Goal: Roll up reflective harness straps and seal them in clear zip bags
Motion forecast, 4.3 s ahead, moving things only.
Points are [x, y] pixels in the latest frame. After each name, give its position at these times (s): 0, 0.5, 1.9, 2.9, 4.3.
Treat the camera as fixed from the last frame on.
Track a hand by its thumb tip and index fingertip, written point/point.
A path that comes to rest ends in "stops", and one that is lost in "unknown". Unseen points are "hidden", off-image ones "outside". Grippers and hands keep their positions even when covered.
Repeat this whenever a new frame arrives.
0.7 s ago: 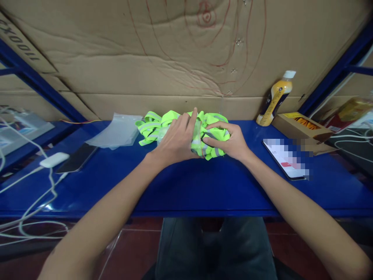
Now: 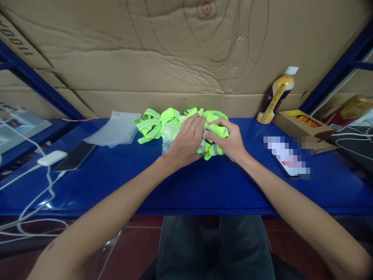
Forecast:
clear zip bag: [180, 138] [181, 147] [176, 135] [186, 144] [189, 157]
neon green reflective harness: [213, 141] [214, 144] [208, 139] [201, 134] [196, 140]
left hand: [205, 146]/[210, 121] [206, 151]/[212, 128] [202, 146]/[203, 127] [207, 150]/[202, 133] [211, 135]/[208, 132]
right hand: [205, 132]/[210, 130] [213, 128]/[217, 130] [199, 141]/[204, 136] [206, 140]/[203, 122] [197, 128]/[208, 130]

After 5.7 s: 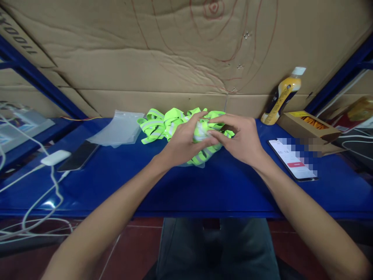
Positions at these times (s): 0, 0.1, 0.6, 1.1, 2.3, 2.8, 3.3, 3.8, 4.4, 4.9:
clear zip bag: [197, 149] [196, 150] [197, 149] [193, 156] [198, 148] [199, 148] [207, 149] [210, 144] stops
neon green reflective harness: [203, 143] [200, 143] [198, 152] [193, 160] [199, 152] [199, 151] [207, 152] [210, 146] stops
left hand: [219, 141]/[211, 114] [220, 146]/[211, 114] [207, 116]/[208, 118] [200, 111]/[205, 122] [211, 121]/[208, 128] [204, 116]/[201, 124] [196, 112]/[198, 129] [200, 118]/[195, 122] [203, 121]/[194, 125] [204, 121]/[195, 124]
right hand: [207, 132]/[206, 127] [206, 133]/[207, 138] [199, 138]/[205, 132] [202, 134]/[212, 138] [204, 122]/[207, 125] [210, 130]/[216, 129] [219, 123]/[223, 120] [224, 122]/[228, 121] [225, 123]/[228, 124] [222, 123]/[225, 125]

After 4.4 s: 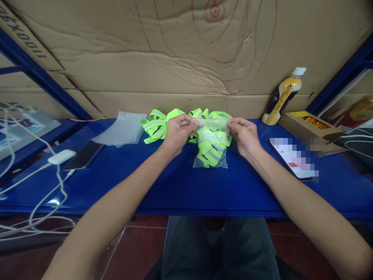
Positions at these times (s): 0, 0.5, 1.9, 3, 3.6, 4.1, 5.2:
clear zip bag: [211, 143] [212, 144] [213, 147] [215, 151] [212, 145] [225, 111] [249, 125]
neon green reflective harness: [211, 146] [212, 148] [213, 150] [215, 153] [213, 148] [225, 114] [249, 124]
left hand: [204, 121]/[195, 125] [204, 120]/[196, 124] [208, 124]/[202, 128] [213, 128]/[209, 130] [218, 138]/[211, 123] [202, 118]/[194, 106] [199, 131]/[193, 119]
right hand: [226, 123]/[229, 124] [222, 123]/[226, 125] [219, 124]/[221, 126] [216, 127]/[219, 127] [218, 123]/[219, 119] [231, 116]/[238, 108] [244, 120]/[253, 109]

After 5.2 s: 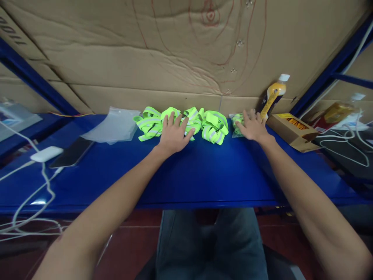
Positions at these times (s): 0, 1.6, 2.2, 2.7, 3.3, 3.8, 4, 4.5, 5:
clear zip bag: [241, 125] hidden [254, 124] stops
neon green reflective harness: [240, 124] hidden [254, 124] stops
neon green reflective harness with black buckle: [214, 127] hidden [206, 131] [211, 137] [207, 122] [210, 125] [213, 123] [207, 122] [208, 129]
right hand: [236, 121]/[244, 111] [202, 125]/[196, 97] [221, 113]/[220, 117] [210, 131]/[211, 124] [220, 118]/[221, 120] [220, 119]/[216, 114] [225, 116]/[221, 115] [232, 112]/[222, 108] [215, 122]/[218, 106]

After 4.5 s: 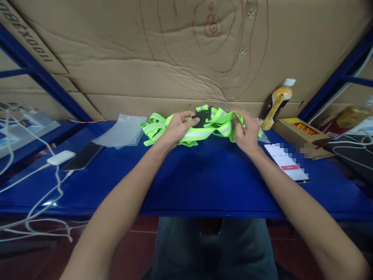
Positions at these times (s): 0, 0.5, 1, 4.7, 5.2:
neon green reflective harness with black buckle: [210, 127] [211, 133] [215, 132] [198, 138] [198, 140]
left hand: [200, 118]/[197, 120] [213, 122]/[208, 121] [203, 121]/[201, 112] [36, 50]/[42, 78] unknown
right hand: [235, 116]/[225, 112] [217, 127]/[220, 111] [231, 112]/[232, 117] unknown

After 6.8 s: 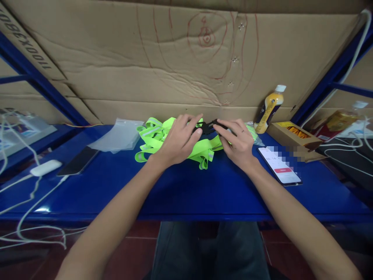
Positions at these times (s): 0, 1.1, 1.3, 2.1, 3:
left hand: [201, 129]/[204, 117] [205, 132]/[200, 135] [201, 129]/[198, 131] [203, 128]/[200, 132] [208, 106]/[211, 117]
right hand: [222, 133]/[212, 127] [222, 133]/[213, 125] [223, 132]/[217, 120] [219, 137]/[209, 128] [226, 114]/[219, 110]

